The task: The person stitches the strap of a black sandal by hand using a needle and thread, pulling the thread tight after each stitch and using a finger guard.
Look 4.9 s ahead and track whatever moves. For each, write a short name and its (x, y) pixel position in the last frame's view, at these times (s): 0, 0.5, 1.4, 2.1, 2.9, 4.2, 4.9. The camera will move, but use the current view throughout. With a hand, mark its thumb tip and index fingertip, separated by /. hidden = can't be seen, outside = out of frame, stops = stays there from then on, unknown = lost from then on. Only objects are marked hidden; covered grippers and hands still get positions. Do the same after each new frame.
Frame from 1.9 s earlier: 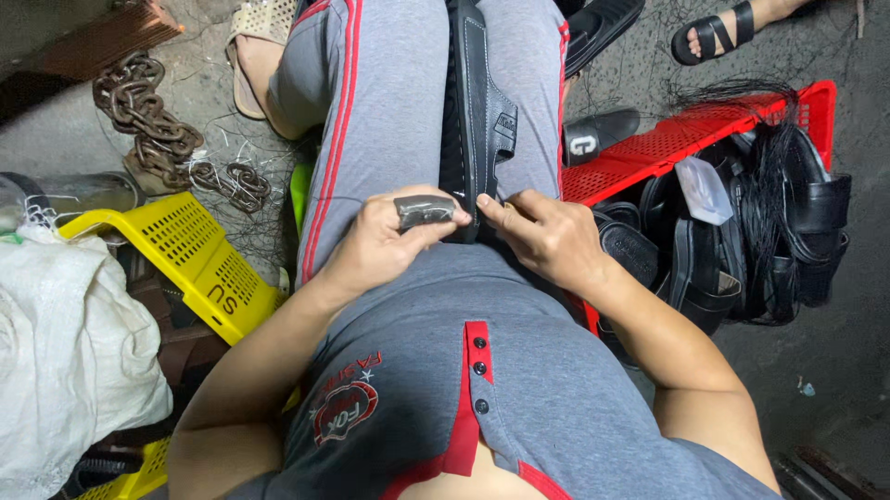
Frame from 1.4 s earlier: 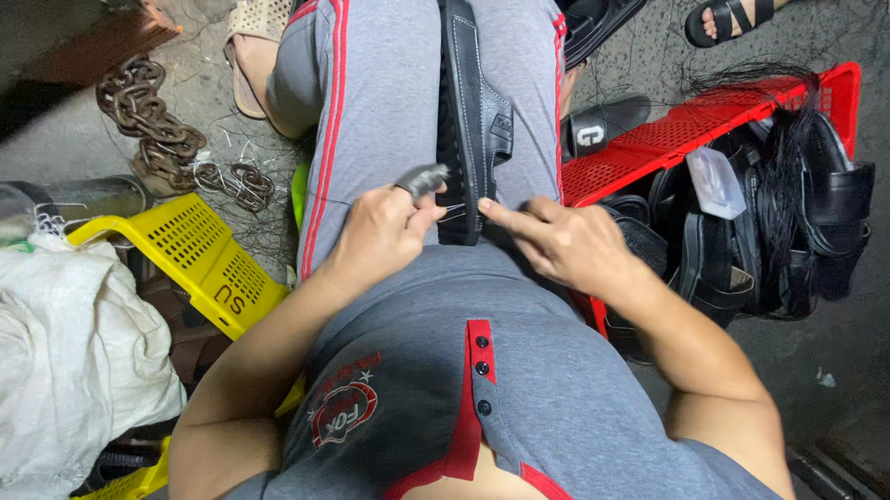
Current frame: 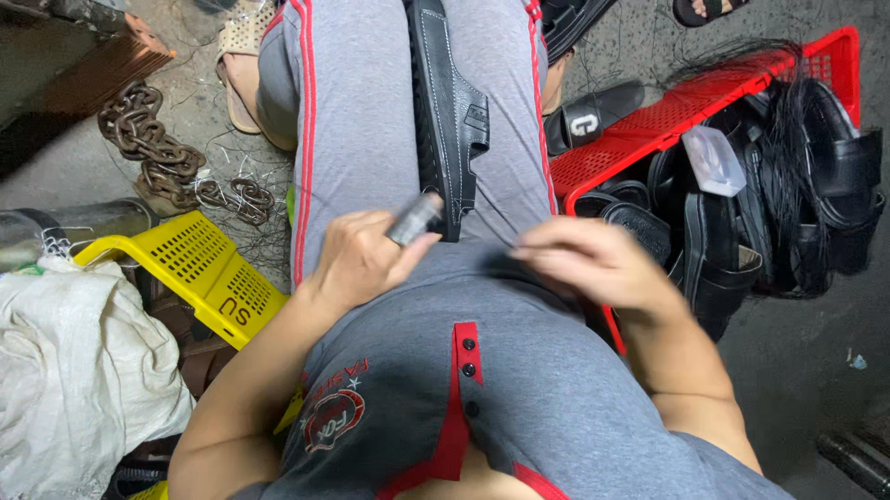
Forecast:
wooden-handled stitching awl: (521, 251) (529, 220) (532, 161) (496, 196) (469, 187) (522, 222) (490, 220)
sewing thread: (480, 229) (473, 216) hidden (496, 117) (418, 192) (482, 193) (461, 212)
left hand: (432, 238)/(389, 251) (394, 182)/(411, 205) unknown
right hand: (555, 250)/(538, 239) (515, 225)/(524, 180) (529, 172)/(516, 130) (499, 224)/(463, 185) (469, 211)/(450, 191) (524, 229)/(503, 212) (491, 231)/(477, 217)

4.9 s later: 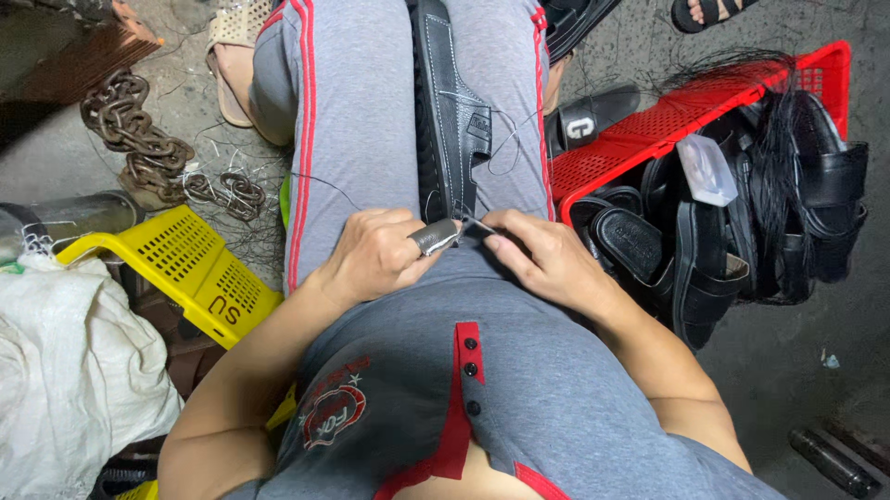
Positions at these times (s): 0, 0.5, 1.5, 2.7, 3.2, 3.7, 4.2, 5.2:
wooden-handled stitching awl: (492, 231) (643, 204) (492, 193) (473, 194) (478, 206) (522, 203) (529, 227) (781, 243)
sewing thread: (464, 222) (520, 184) (400, 182) hidden (425, 210) (456, 200) (492, 211) (604, 189)
left hand: (451, 242)/(413, 256) (399, 222)/(400, 217) (388, 158)/(349, 129) (446, 225)/(416, 169) (409, 203)/(418, 206) (426, 202)/(413, 209) (463, 213)/(428, 223) (388, 216)/(384, 241)
right hand: (493, 242)/(479, 226) (695, 199)/(675, 165) (493, 219)/(467, 186) (463, 213)/(447, 193) (478, 221)/(456, 205) (549, 223)/(512, 199) (526, 238)/(508, 219) (859, 247)/(865, 232)

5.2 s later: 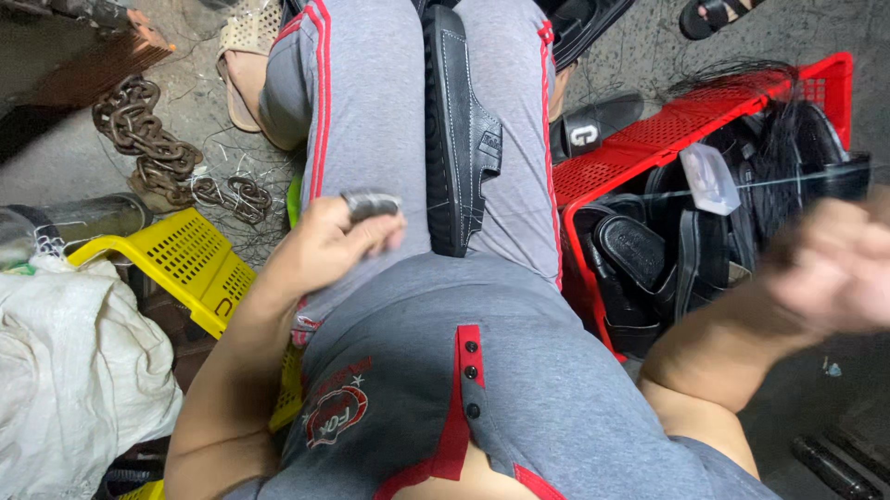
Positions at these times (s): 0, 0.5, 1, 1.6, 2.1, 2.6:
wooden-handled stitching awl: (786, 250) (517, 216) (519, 196) (504, 198) (507, 190) (491, 187)
sewing thread: (612, 197) (451, 159) (474, 205) (332, 129) stops
left hand: (398, 222)/(394, 247) outside/(461, 42) outside/(396, 29) (466, 236)/(441, 118) (477, 229)/(442, 118) (472, 232)/(434, 137)
right hand: (863, 255)/(869, 240) (490, 243)/(485, 243) (497, 206)/(493, 184) (509, 220)/(478, 191) (511, 222)/(475, 185) (484, 213)/(465, 184)

